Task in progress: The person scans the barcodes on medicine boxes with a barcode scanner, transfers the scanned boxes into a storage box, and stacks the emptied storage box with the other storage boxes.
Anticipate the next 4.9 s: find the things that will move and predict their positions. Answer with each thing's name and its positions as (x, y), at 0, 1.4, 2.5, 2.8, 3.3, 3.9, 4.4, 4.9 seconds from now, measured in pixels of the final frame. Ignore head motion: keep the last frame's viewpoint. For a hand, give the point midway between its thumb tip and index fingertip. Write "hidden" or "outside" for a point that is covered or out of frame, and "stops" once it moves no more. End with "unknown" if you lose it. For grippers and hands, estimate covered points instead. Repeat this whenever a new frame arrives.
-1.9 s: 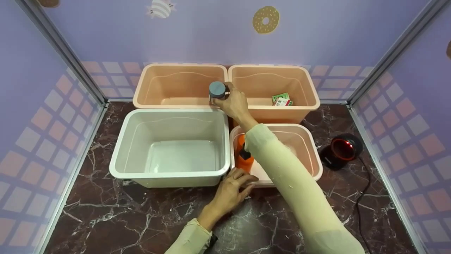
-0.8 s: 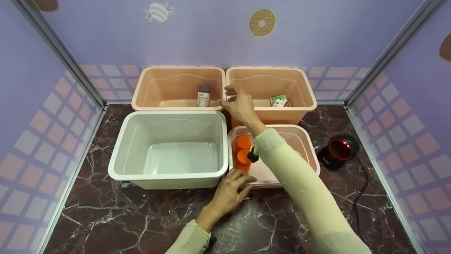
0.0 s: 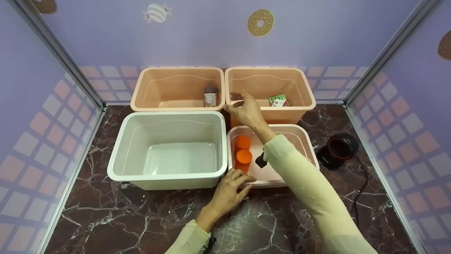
right hand: (225, 98) (239, 116) (246, 144) (245, 148) (243, 153) (246, 160) stops

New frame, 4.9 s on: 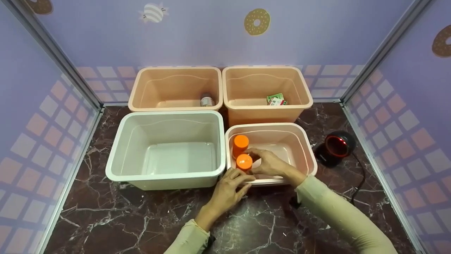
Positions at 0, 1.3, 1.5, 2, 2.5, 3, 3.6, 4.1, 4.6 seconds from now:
orange bottle: (244, 165) (256, 157) (258, 154) (266, 148) (278, 144) (291, 141) (303, 141) (315, 142) (324, 142)
right hand: (243, 161) (255, 150) (257, 148) (265, 140) (277, 135) (292, 132) (305, 133) (317, 134) (326, 133)

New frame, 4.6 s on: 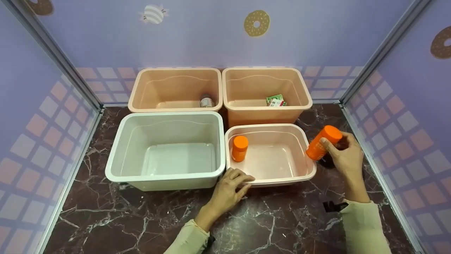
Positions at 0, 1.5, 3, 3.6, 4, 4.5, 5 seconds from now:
orange bottle: (323, 143) (335, 152) (339, 156) (342, 156) (343, 154) (338, 155) (338, 155)
right hand: (326, 134) (338, 143) (344, 148) (347, 148) (346, 147) (343, 148) (343, 150)

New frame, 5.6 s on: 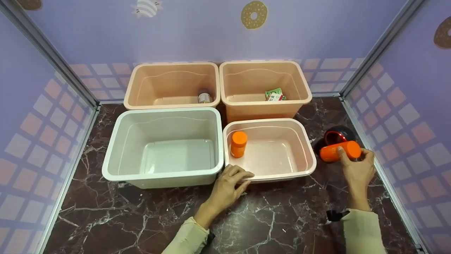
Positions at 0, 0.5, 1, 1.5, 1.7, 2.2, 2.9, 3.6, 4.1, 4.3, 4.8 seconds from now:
orange bottle: (340, 152) (338, 151) (337, 151) (338, 154) (337, 154) (336, 156) (334, 156) (333, 154) (335, 150) (335, 147) (335, 142)
right hand: (347, 147) (344, 147) (343, 148) (343, 151) (341, 150) (340, 152) (339, 153) (338, 150) (340, 146) (341, 143) (341, 138)

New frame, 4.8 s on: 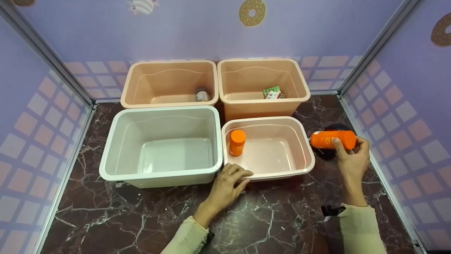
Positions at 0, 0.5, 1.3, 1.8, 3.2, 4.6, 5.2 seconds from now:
orange bottle: (333, 140) (324, 136) (308, 130) (296, 125) (269, 106) (238, 92) (231, 88)
right hand: (339, 135) (331, 131) (313, 124) (301, 119) (274, 100) (243, 85) (235, 81)

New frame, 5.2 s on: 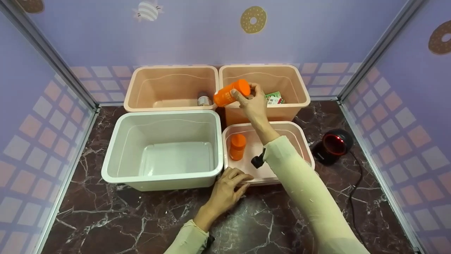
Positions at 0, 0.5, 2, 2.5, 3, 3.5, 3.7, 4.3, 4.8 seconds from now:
orange bottle: (232, 93) (226, 92) (211, 94) (210, 94) (204, 103) hidden hidden hidden hidden
right hand: (236, 86) (230, 85) (213, 87) (209, 89) (208, 90) (210, 91) (212, 92) (217, 96) (222, 103)

